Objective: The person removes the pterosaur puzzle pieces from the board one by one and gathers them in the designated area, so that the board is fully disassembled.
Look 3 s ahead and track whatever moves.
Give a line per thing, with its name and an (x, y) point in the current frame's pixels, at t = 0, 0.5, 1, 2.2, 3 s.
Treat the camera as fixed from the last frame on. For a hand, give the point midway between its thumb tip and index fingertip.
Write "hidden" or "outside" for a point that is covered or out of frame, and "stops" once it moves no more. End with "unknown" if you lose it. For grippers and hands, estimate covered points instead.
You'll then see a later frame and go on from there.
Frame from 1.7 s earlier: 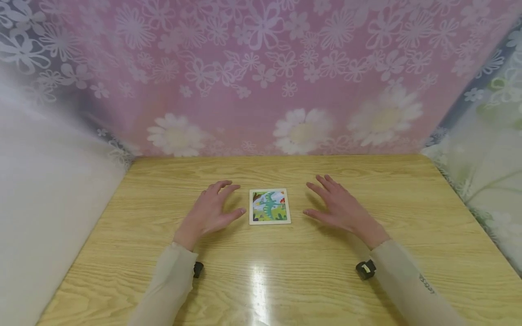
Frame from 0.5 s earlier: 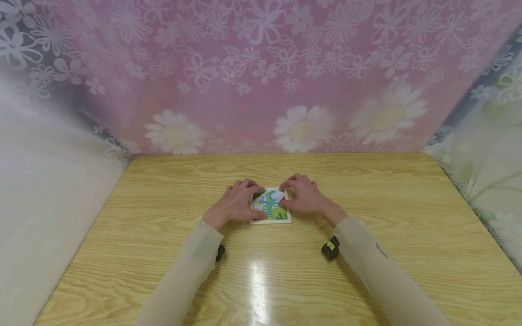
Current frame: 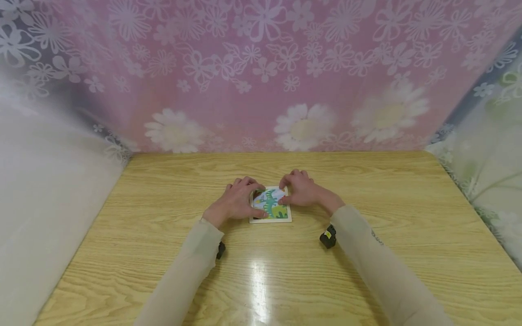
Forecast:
white and red corner puzzle piece: (279, 193) (279, 193) (278, 193) (279, 192) (312, 182)
right hand: (285, 196) (284, 196) (284, 195) (285, 192) (318, 178)

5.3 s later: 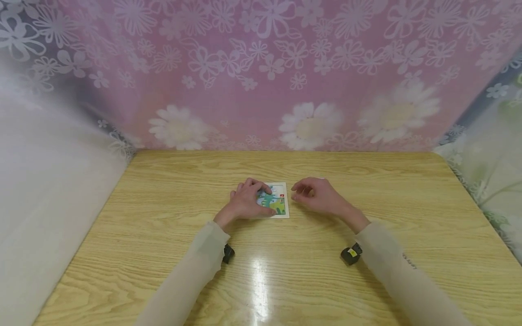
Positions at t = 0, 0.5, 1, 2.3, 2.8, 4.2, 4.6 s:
teal and red edge puzzle piece: (279, 198) (279, 198) (278, 199) (277, 199) (277, 197) (306, 193) (323, 190)
right hand: (298, 195) (288, 198) (286, 199) (287, 198) (287, 196) (317, 190) (333, 186)

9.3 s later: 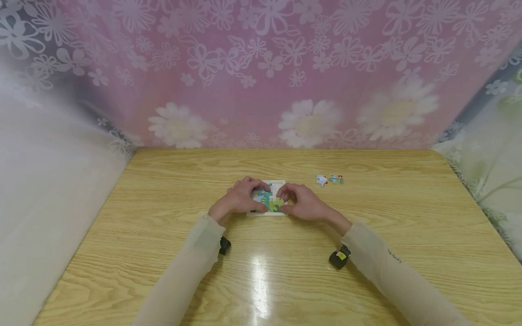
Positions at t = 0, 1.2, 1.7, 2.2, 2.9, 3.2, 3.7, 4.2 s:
green foliage corner puzzle piece: (277, 206) (317, 195) (337, 186) (348, 181) (354, 180) stops
left hand: (274, 200) (275, 200) (275, 200) (274, 200) (274, 200) (274, 200) (268, 189) (268, 191)
right hand: (284, 204) (324, 188) (345, 180) (355, 175) (359, 173) (359, 173) (338, 177) (314, 181)

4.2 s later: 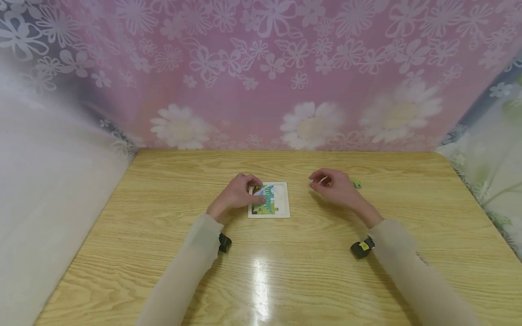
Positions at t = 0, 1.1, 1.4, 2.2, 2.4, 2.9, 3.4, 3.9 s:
right hand: (316, 183) (284, 188) (281, 189) (278, 189) (277, 188) (276, 188) (277, 187) (283, 184)

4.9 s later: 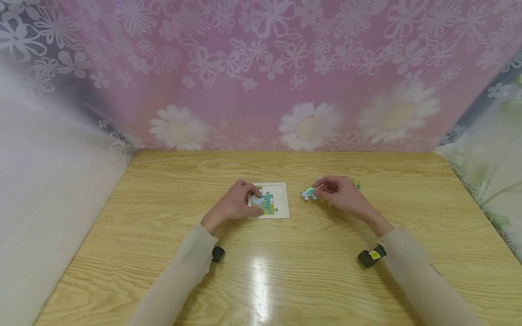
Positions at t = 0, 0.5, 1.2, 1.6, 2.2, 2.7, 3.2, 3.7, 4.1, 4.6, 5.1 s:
teal and pale blue puzzle piece: (309, 194) (324, 197) stops
right hand: (320, 191) (332, 195) (333, 194) (320, 193) (292, 193) (280, 195) (276, 199) (277, 200) (276, 200) (275, 196) (273, 197)

